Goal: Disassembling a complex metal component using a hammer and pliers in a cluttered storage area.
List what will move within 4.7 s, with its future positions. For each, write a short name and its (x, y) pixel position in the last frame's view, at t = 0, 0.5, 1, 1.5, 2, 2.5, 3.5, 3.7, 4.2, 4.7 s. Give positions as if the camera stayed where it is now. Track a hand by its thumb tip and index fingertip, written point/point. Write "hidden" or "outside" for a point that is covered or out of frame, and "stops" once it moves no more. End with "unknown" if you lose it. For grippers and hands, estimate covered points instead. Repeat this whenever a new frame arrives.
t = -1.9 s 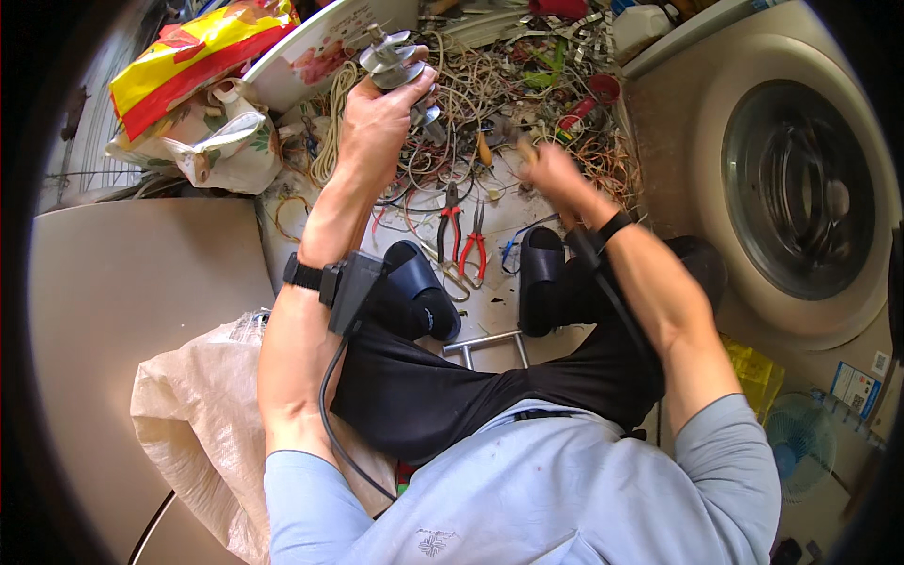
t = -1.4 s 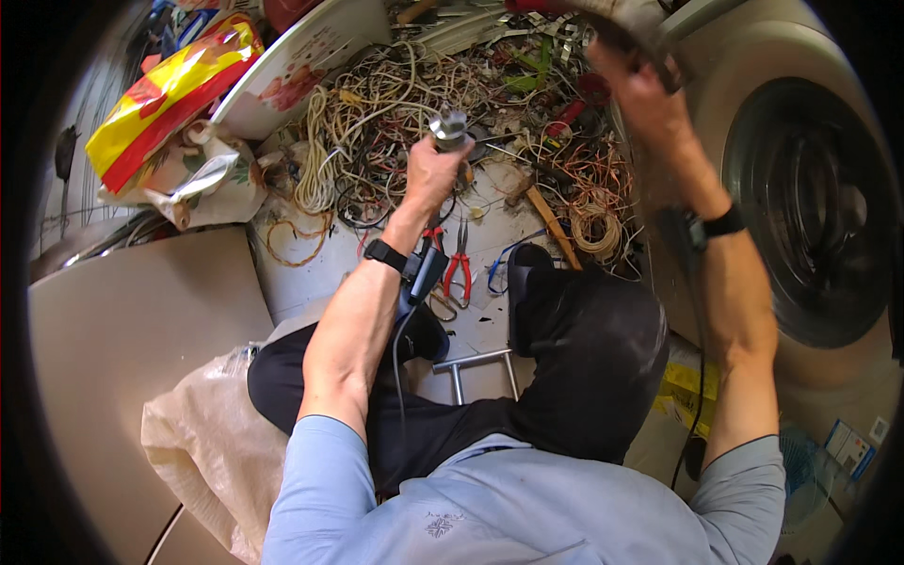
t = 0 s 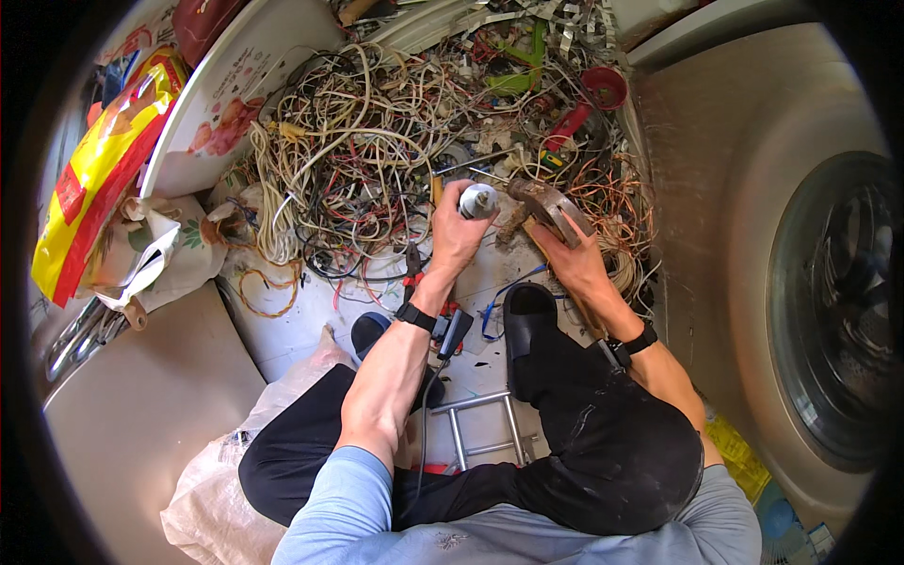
silver spiral metal auger: (477, 202) (486, 211) (485, 209) (486, 215) (489, 217) (481, 215) (491, 294) (504, 355) (460, 459) (486, 418)
claw hammer with wooden handle: (549, 219) (547, 221) (544, 224) (542, 204) (563, 204) (554, 219) hidden hidden (510, 380) (526, 340)
left hand: (494, 211)/(474, 187) (509, 215)/(488, 189) (506, 213)/(483, 187) (501, 222)/(490, 196) (502, 225)/(492, 200) (494, 217)/(484, 194) (531, 292)/(531, 288) (523, 357)/(520, 356) (486, 462)/(488, 451) (453, 408)/(485, 367)
right hand: (534, 232)/(533, 219) (531, 237)/(532, 221) (531, 246)/(525, 217) (535, 224)/(530, 204) (543, 228)/(544, 206) (543, 231)/(538, 206) (842, 191)/(833, 140) (797, 353)/(784, 275) (474, 413)/(476, 379) (495, 379)/(506, 378)

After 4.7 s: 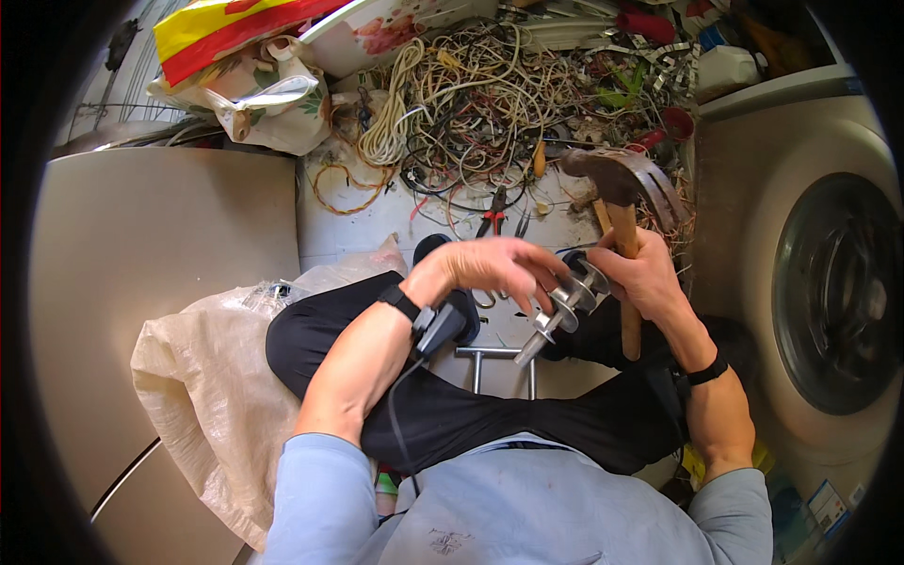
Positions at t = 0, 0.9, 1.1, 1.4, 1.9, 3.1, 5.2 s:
silver spiral metal auger: (564, 304) (587, 296) (578, 290) (581, 292) (557, 283) hidden (538, 275)
claw hammer with wooden handle: (623, 226) (668, 219) (677, 210) (697, 212) (657, 199) (628, 215) (658, 239)
small metal piece: hidden (476, 205) (502, 176) (518, 193) (504, 215) hidden hidden
left hand: (538, 289)/(561, 274) (475, 201)/(476, 198) (501, 171)/(503, 161) (504, 177)/(517, 170) (490, 202)/(508, 195) (571, 213)/(580, 195) (532, 201)/(552, 199)
right hand: (592, 254)/(599, 258) (624, 252)/(630, 252) (631, 243)/(641, 246) (644, 245)/(654, 251) (606, 237)/(618, 237) (599, 251)/(616, 217) (612, 230)/(598, 224)

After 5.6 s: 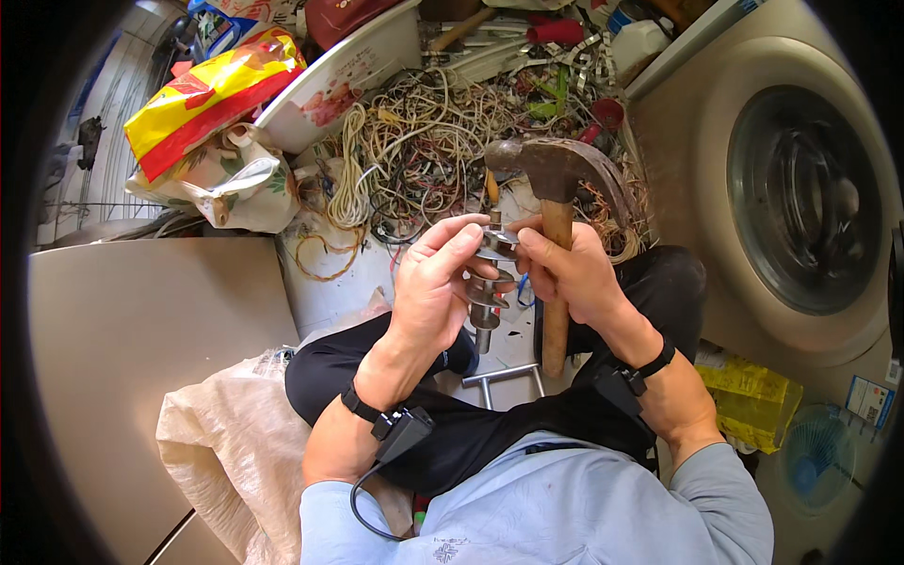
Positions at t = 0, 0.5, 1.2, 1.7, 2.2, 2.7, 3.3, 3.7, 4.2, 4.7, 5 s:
silver spiral metal auger: (489, 280) (498, 278) (511, 260) (518, 253) (518, 272) (450, 205) (520, 184) (517, 191) (520, 193) (522, 194) (527, 195)
claw hammer with wooden handle: (557, 226) (560, 226) (571, 230) (570, 226) (570, 236) (785, 88) (572, 200) (564, 189) (587, 168) (594, 162) (565, 185)
left hand: (470, 232)/(484, 220) (487, 246)/(502, 234) (500, 256)/(501, 233) (504, 247)/(507, 224) (532, 292)/(520, 242) (475, 207)/(458, 194) (533, 191)/(516, 171) (531, 194)/(515, 178) (535, 198)/(522, 180) stops
right hand: (525, 233)/(511, 235) (533, 239)/(517, 243) (536, 253)/(525, 246) (540, 243)/(526, 239) (542, 258)/(536, 251) (728, 78)/(705, 77) (573, 218)/(576, 213) (566, 207)/(567, 197) (573, 191)/(572, 173) (582, 180)/(584, 174) (566, 201)/(567, 188)

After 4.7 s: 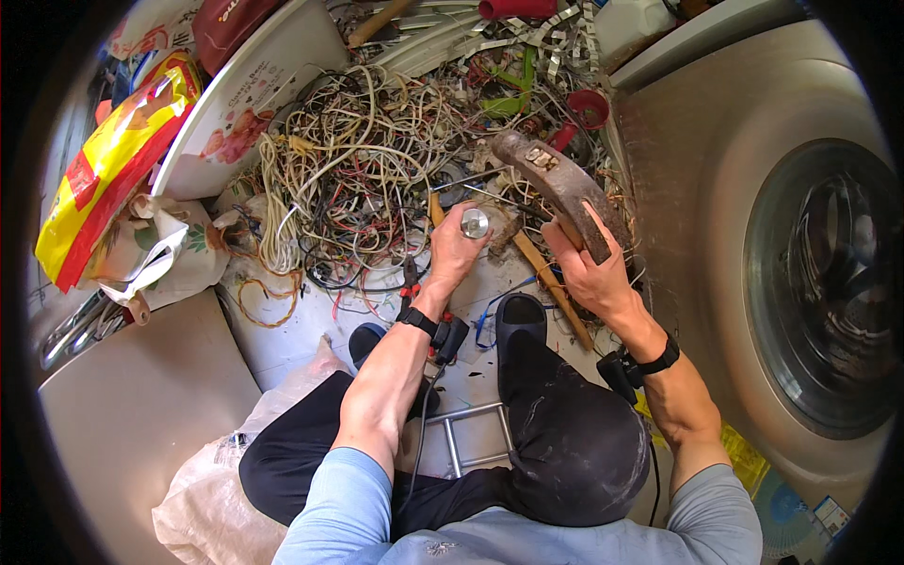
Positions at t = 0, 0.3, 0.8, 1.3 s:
claw hammer with wooden handle: (565, 205) (526, 224) (514, 228) (541, 222)
right hand: (546, 233)/(550, 224) (526, 248)/(528, 229) (523, 256)/(530, 242) (543, 255)/(544, 239)

